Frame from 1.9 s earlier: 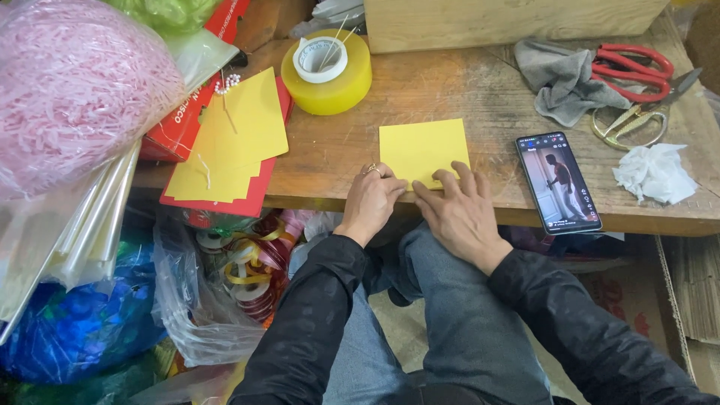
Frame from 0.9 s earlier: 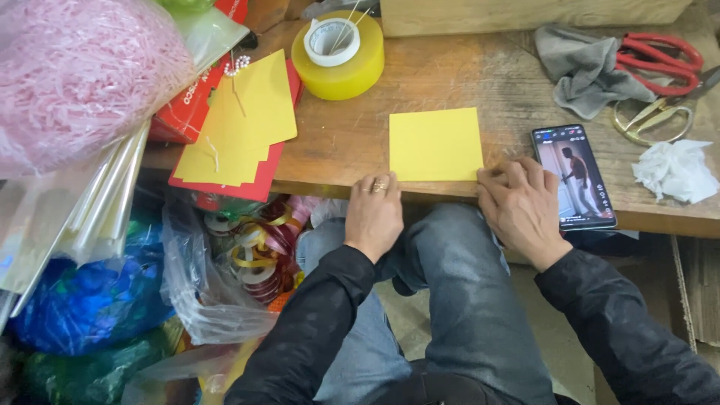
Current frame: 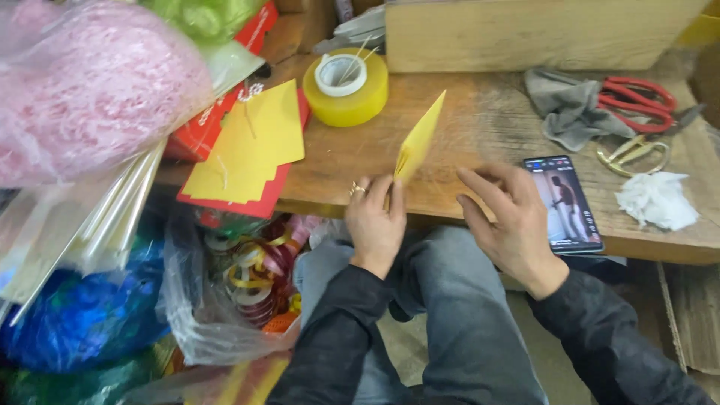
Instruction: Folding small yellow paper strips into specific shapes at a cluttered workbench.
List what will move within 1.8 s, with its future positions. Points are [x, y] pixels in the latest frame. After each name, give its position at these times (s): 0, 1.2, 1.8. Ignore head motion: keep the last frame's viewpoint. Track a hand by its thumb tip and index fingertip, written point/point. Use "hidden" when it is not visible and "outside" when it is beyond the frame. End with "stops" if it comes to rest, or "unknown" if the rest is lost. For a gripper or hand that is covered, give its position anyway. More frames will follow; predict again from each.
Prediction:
yellow pleated paper sheet: [420, 138] [436, 169] [436, 167]
left hand: [397, 181]/[396, 181] [415, 200]/[419, 196] [416, 197]/[418, 195]
right hand: [462, 195]/[459, 171] [462, 194]/[465, 188] [462, 193]/[464, 186]

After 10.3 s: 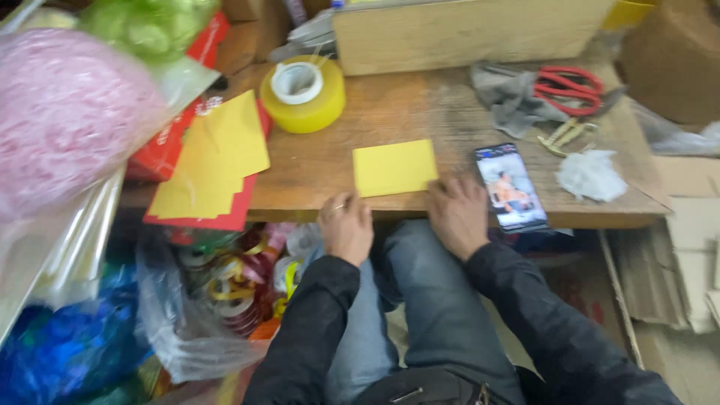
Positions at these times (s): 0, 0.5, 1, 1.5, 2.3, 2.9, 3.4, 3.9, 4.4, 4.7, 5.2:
yellow pleated paper sheet: [395, 168] [365, 188] [365, 150] [392, 181] stops
left hand: [368, 208]/[358, 193] [355, 204]/[346, 216] [362, 182]/[371, 175] [376, 212]/[377, 204] [372, 201]/[376, 198] [372, 200]/[376, 194] [373, 201]/[375, 197] [373, 201]/[377, 198] [373, 203]/[376, 199] [414, 210]/[415, 191] [364, 211]/[353, 193]
right hand: [428, 200]/[429, 188] [394, 227]/[393, 218] [416, 203]/[414, 171] [421, 204]/[418, 198] [415, 195]/[413, 189] [414, 193]/[414, 187] [413, 194]/[413, 186] [385, 212]/[384, 198] [426, 208]/[426, 197] stops

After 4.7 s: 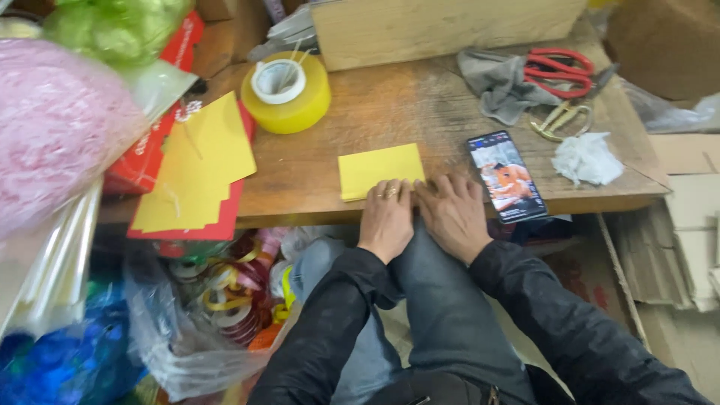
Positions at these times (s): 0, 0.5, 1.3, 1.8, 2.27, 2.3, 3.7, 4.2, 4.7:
yellow pleated paper sheet: [380, 171] [383, 172] [367, 192] [358, 165] [387, 178] [386, 178] [379, 168] stops
left hand: [409, 204]/[409, 183] [357, 208]/[344, 190] [365, 204]/[361, 212] [354, 206]/[350, 202] [365, 209]/[363, 203] [365, 209]/[364, 202] [363, 192]/[366, 188] stops
right hand: [420, 201]/[416, 188] [422, 201]/[420, 191] [407, 223]/[402, 213] [423, 209]/[416, 192] [396, 210]/[379, 195] [395, 206]/[378, 198] [406, 179]/[405, 173] [405, 181]/[405, 174] [371, 207]/[371, 189]

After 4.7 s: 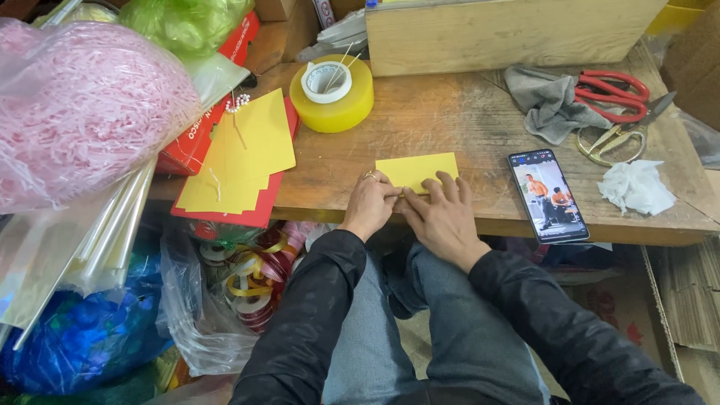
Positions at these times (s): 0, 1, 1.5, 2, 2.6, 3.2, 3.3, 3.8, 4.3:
yellow pleated paper sheet: [416, 172] [418, 175] [400, 185] [381, 209] [399, 190] [410, 188] stops
left hand: [395, 197]/[401, 193] [401, 218]/[403, 201] unknown
right hand: [406, 212]/[407, 194] [459, 203]/[461, 190] [439, 213]/[446, 177] [417, 244]/[412, 227] [414, 204]/[405, 196] [439, 207]/[437, 200] [436, 207]/[437, 201] [438, 196]/[441, 190] [438, 200]/[440, 194]

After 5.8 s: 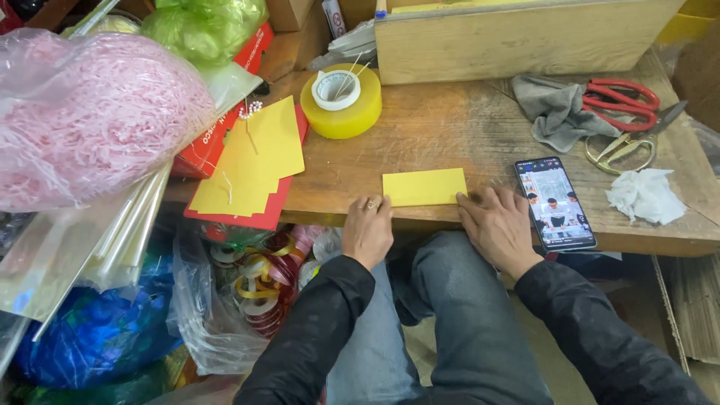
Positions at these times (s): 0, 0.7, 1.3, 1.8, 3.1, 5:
yellow pleated paper sheet: [424, 187] [396, 203] [425, 189] [427, 189] [427, 188] [402, 195]
left hand: [392, 213]/[391, 198] [395, 214]/[390, 218] [408, 201]/[410, 191] [406, 210]/[412, 203] [407, 202]/[409, 201] [394, 191]/[401, 179]
right hand: [460, 213]/[465, 212] [445, 233]/[441, 222] [446, 200]/[437, 195] [455, 206]/[454, 201] [428, 212]/[427, 200] [443, 223]/[438, 209]

